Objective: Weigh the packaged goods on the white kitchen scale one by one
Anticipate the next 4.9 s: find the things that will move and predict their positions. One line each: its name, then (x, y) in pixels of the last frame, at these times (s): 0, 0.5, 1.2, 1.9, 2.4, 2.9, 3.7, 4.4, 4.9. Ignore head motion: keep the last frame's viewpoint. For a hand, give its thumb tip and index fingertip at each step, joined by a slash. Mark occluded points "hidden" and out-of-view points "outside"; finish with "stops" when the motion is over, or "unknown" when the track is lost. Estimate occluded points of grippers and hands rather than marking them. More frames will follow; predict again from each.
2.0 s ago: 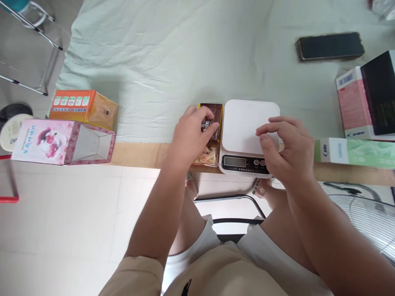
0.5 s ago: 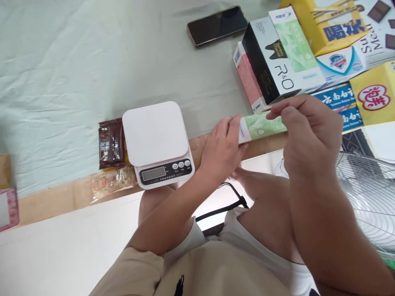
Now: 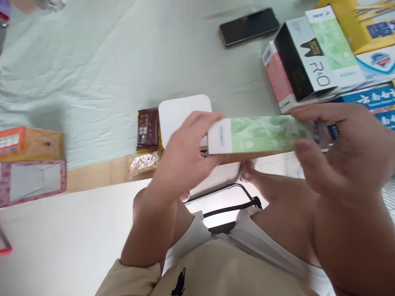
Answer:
green and white toothpaste box: (265, 135) (179, 122) (175, 122) (67, 81) (50, 160) (76, 156) (69, 157) stops
left hand: (225, 151)/(230, 122) (158, 143)/(145, 114) (145, 138)/(130, 112) (97, 148)/(56, 121) (67, 174)/(4, 170) (25, 186)/outside outside (347, 122)/(344, 119) (298, 69)/(295, 64)
right hand: (282, 141)/(284, 123) (202, 134)/(200, 112) (215, 118)/(209, 88) (200, 130)/(192, 103) (140, 165)/(128, 153) (105, 167)/(78, 137) (129, 172)/(98, 161) (371, 111)/(371, 99) (332, 109)/(339, 90)

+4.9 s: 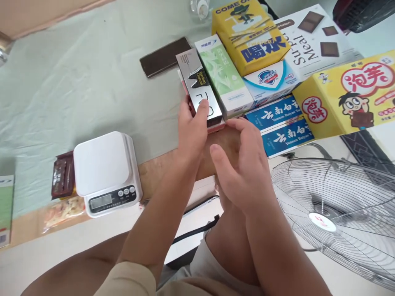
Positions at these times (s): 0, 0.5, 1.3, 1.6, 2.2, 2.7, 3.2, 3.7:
silver and black R&O toothpaste box: (199, 85) (122, 117) (60, 183) (75, 178) outside outside (3, 221) (5, 220)
right hand: (216, 145)/(224, 124) (151, 170)/(145, 141) (78, 210)/(77, 183) (92, 207)/(83, 185) outside outside/(6, 247) (15, 257)/(2, 259) outside

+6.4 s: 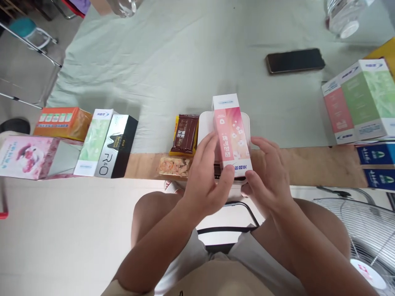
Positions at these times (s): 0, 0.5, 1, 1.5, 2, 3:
pink and white toothpaste box: (232, 136) (231, 134) (166, 149) (119, 156) (124, 152) (131, 149)
left hand: (232, 167)/(225, 133) (238, 171)/(228, 133) (136, 181)/(161, 159) (42, 161)/(75, 150) (54, 157)/(81, 151) outside/(63, 154)
right hand: (244, 169)/(249, 140) (235, 165)/(242, 134) (192, 190)/(178, 158) (127, 175)/(125, 156) (128, 187)/(126, 162) (127, 180)/(130, 160)

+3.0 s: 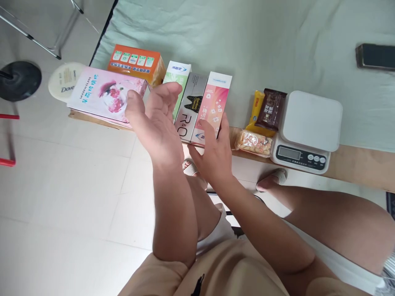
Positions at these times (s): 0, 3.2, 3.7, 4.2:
green and white toothpaste box: hidden (342, 112) (341, 123) (313, 105)
left hand: (105, 76)/(179, 89) (328, 156)/(341, 141) (324, 160)/(336, 155) (286, 147)/(298, 124)
right hand: (191, 143)/(198, 123) (350, 114)/(348, 107) (350, 102)/(349, 87) (315, 88)/(331, 56)

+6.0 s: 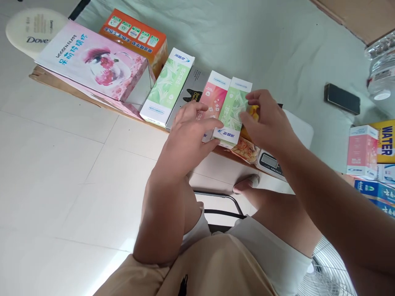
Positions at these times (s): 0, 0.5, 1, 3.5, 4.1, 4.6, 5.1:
pink and white toothpaste box: (362, 151) (362, 151) (362, 151) outside (341, 143) (332, 133) (328, 134)
dark brown snack packet: hidden (271, 119) (275, 117) hidden (317, 120) (309, 107) (298, 114)
yellow snack packet: (252, 118) (253, 118) (257, 107) hidden (286, 107) stops
left hand: (213, 139)/(223, 131) (234, 145)/(243, 146) (216, 116)/(221, 112) (387, 118)/(364, 109) (320, 170)/(319, 163) (304, 146)/(298, 131) (302, 144)/(292, 134)
right hand: (240, 117)/(242, 103) (241, 150)/(235, 144) (218, 147)/(226, 112) outside/(378, 166) (341, 137)/(332, 143) (332, 134)/(333, 130) (329, 135)/(326, 132)

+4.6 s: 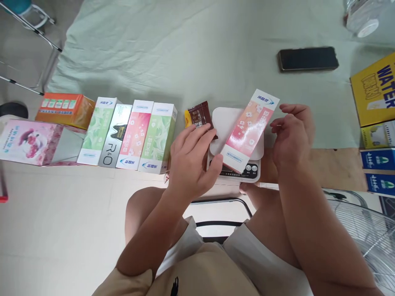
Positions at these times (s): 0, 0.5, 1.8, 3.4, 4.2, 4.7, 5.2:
pink and white toothpaste box: (250, 130) (250, 130) (104, 120) (86, 127) stops
yellow cream puff box: hidden hidden hidden outside outside outside (296, 126)
left hand: (220, 154)/(219, 136) (217, 153)/(215, 141) outside outside/(29, 220) outside outside (300, 179)/(272, 129)
right hand: (282, 119)/(280, 113) (278, 121)/(275, 117) (113, 107)/(108, 79) (184, 195)/(195, 195) outside unknown

